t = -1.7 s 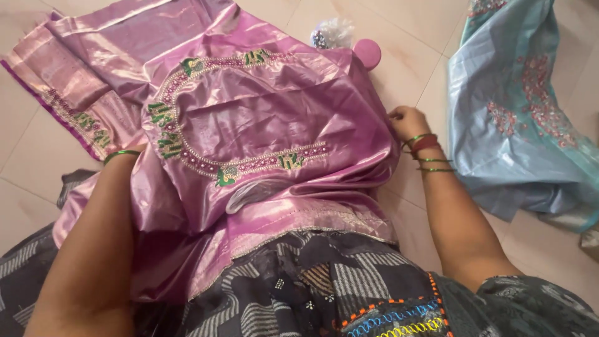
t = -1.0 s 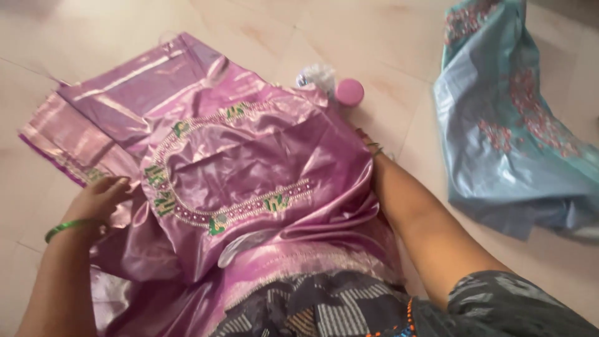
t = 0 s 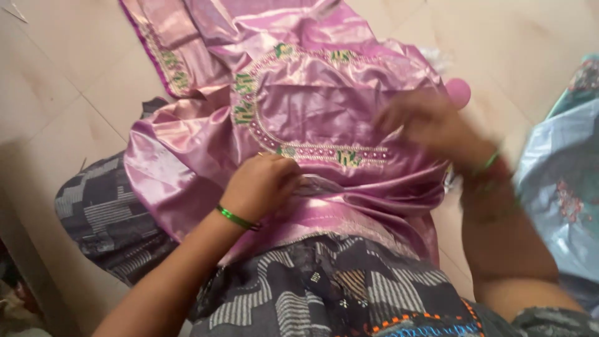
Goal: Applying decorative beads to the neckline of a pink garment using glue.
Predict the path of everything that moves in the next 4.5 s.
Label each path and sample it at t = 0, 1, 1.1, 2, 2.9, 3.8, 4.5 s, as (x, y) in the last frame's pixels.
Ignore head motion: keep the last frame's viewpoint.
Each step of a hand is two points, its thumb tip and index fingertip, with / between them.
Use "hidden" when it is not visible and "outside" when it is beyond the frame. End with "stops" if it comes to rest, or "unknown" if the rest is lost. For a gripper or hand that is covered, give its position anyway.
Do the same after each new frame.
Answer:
pink embroidered satin garment: (318, 112) (300, 113) (300, 113) (312, 110) (295, 118) stops
small clear plastic bead pouch: (314, 184) hidden hidden (274, 197) stops
left hand: (303, 185)/(294, 176) (306, 188)/(301, 185) (304, 186)/(302, 180) (240, 39)/(248, 49) (232, 33)/(240, 40) (248, 54)/(250, 30) (246, 57)/(249, 30)
right hand: (391, 139)/(387, 136) (313, 203)/(311, 202) (310, 202)/(305, 201) (335, 54)/(331, 44) (238, 39)/(211, 20) (261, 51)/(260, 42) (258, 53)/(254, 46)

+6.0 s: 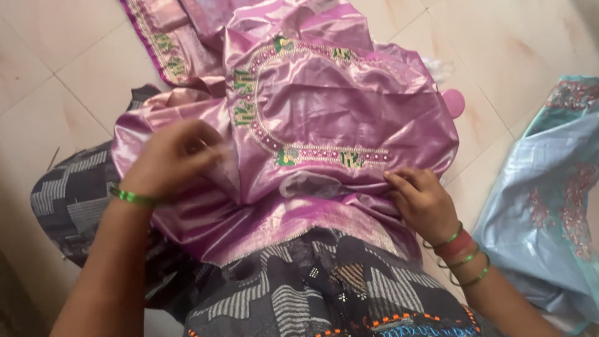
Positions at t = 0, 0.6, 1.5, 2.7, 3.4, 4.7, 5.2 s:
pink embroidered satin garment: (323, 105) (320, 112) (318, 131) (329, 123) (320, 124) (323, 145) (321, 141)
small clear plastic bead pouch: (312, 185) (312, 185) hidden (294, 183) (280, 191) (284, 213) (284, 213)
left hand: (220, 149)/(217, 138) (247, 177)/(255, 163) (244, 198)/(249, 195) (289, 185)/(296, 169) (266, 175)/(270, 170) (236, 186)/(240, 183) (213, 160)/(203, 160)
right hand: (391, 193)/(387, 176) (391, 194)/(383, 186) (398, 213)/(385, 198) (291, 204)/(286, 203) (298, 207)/(290, 197) (425, 177)/(434, 193) (463, 145)/(462, 163)

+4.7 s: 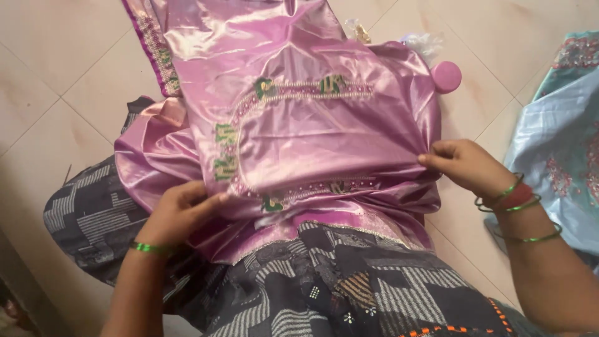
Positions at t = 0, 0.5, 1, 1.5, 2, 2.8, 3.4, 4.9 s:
pink embroidered satin garment: (309, 139) (305, 136) (291, 125) (287, 135) (291, 133) (282, 129) stops
left hand: (222, 197)/(228, 192) (194, 175)/(185, 175) (354, 173)/(356, 126) (347, 190)/(350, 146) (345, 189)/(351, 151) (271, 112)/(308, 94) (293, 122)/(327, 115) (312, 152)/(319, 153)
right hand: (421, 157)/(432, 172) (457, 118)/(459, 136) (412, 93)/(418, 108) (438, 92)/(442, 108) (477, 127)/(482, 141) (307, 143)/(297, 131) (310, 155)/(303, 146) (371, 105)/(368, 94)

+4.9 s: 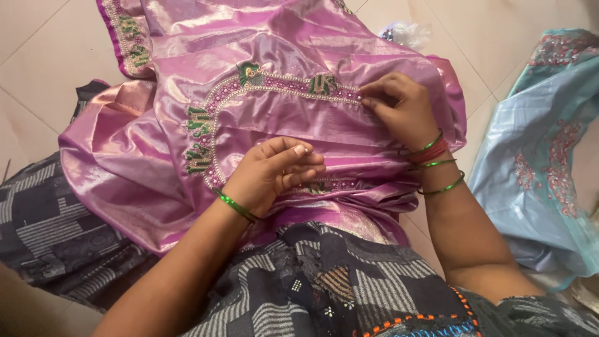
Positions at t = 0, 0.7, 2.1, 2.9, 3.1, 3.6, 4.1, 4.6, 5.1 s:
left hand: (301, 149)/(308, 150) (299, 148)/(306, 148) (296, 142)/(314, 141) (296, 143)/(313, 143) (296, 144)/(313, 144) (296, 145)/(311, 144) (276, 122)/(310, 132) (244, 109)/(311, 111) (291, 144)/(308, 150)
right hand: (364, 103)/(362, 91) (365, 96)/(362, 87) (351, 91)/(352, 84) (353, 93)/(351, 86) (351, 91)/(352, 85) (356, 87)/(358, 82) (360, 88)/(357, 83) (294, 170)/(278, 160) (311, 158)/(306, 151)

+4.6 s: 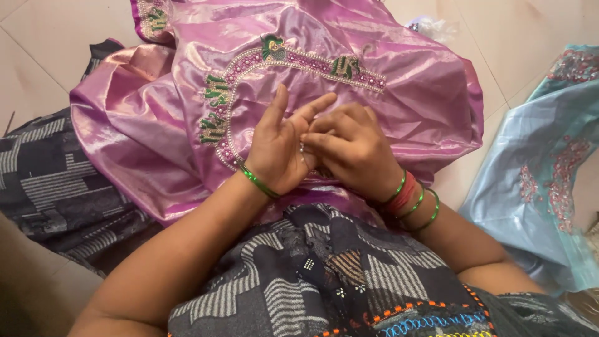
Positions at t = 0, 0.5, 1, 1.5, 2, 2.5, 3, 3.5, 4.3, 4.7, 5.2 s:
handful of small white beads: (302, 147) hidden hidden hidden hidden hidden hidden hidden (293, 143) (286, 148) hidden
left hand: (275, 85)/(339, 96) (312, 128)/(328, 137) (308, 123)/(333, 130) (309, 123)/(332, 124) (306, 127)/(331, 130) (306, 126)/(332, 131) (305, 124)/(331, 131) (303, 123)/(331, 130) (267, 86)/(324, 89) (272, 91)/(327, 106) (306, 118)/(331, 118)
right hand: (319, 152)/(306, 139) (335, 142)/(332, 134) (341, 137)/(336, 127) (347, 120)/(352, 112) (361, 82)/(363, 76) (368, 82)/(359, 78) (374, 77)/(363, 73) (368, 83)/(364, 80) (301, 153)/(296, 140) (317, 123)/(321, 117) (328, 121)/(327, 111)

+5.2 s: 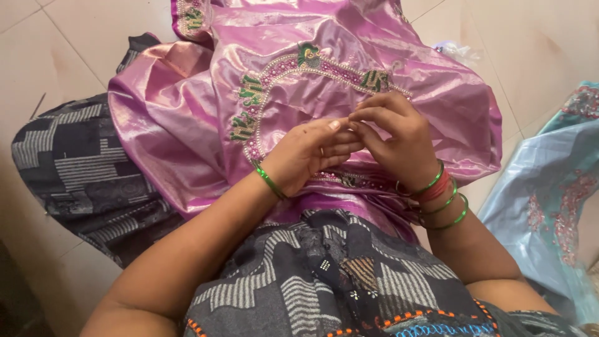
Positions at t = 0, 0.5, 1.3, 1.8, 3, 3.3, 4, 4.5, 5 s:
left hand: (334, 122)/(355, 125) (323, 122)/(347, 123) (322, 126)/(346, 130) (322, 127)/(347, 132) (295, 88)/(343, 101) (293, 87)/(347, 99) (323, 121)/(333, 121) (320, 119)/(332, 114) (317, 125)/(329, 119)
right hand: (355, 126)/(355, 117) (372, 72)/(377, 67) (362, 79)/(360, 72) (361, 78)/(358, 73) (323, 136)/(326, 129) (314, 151)/(310, 141) (338, 125)/(343, 120) (348, 85)/(357, 82) (347, 77)/(352, 71)

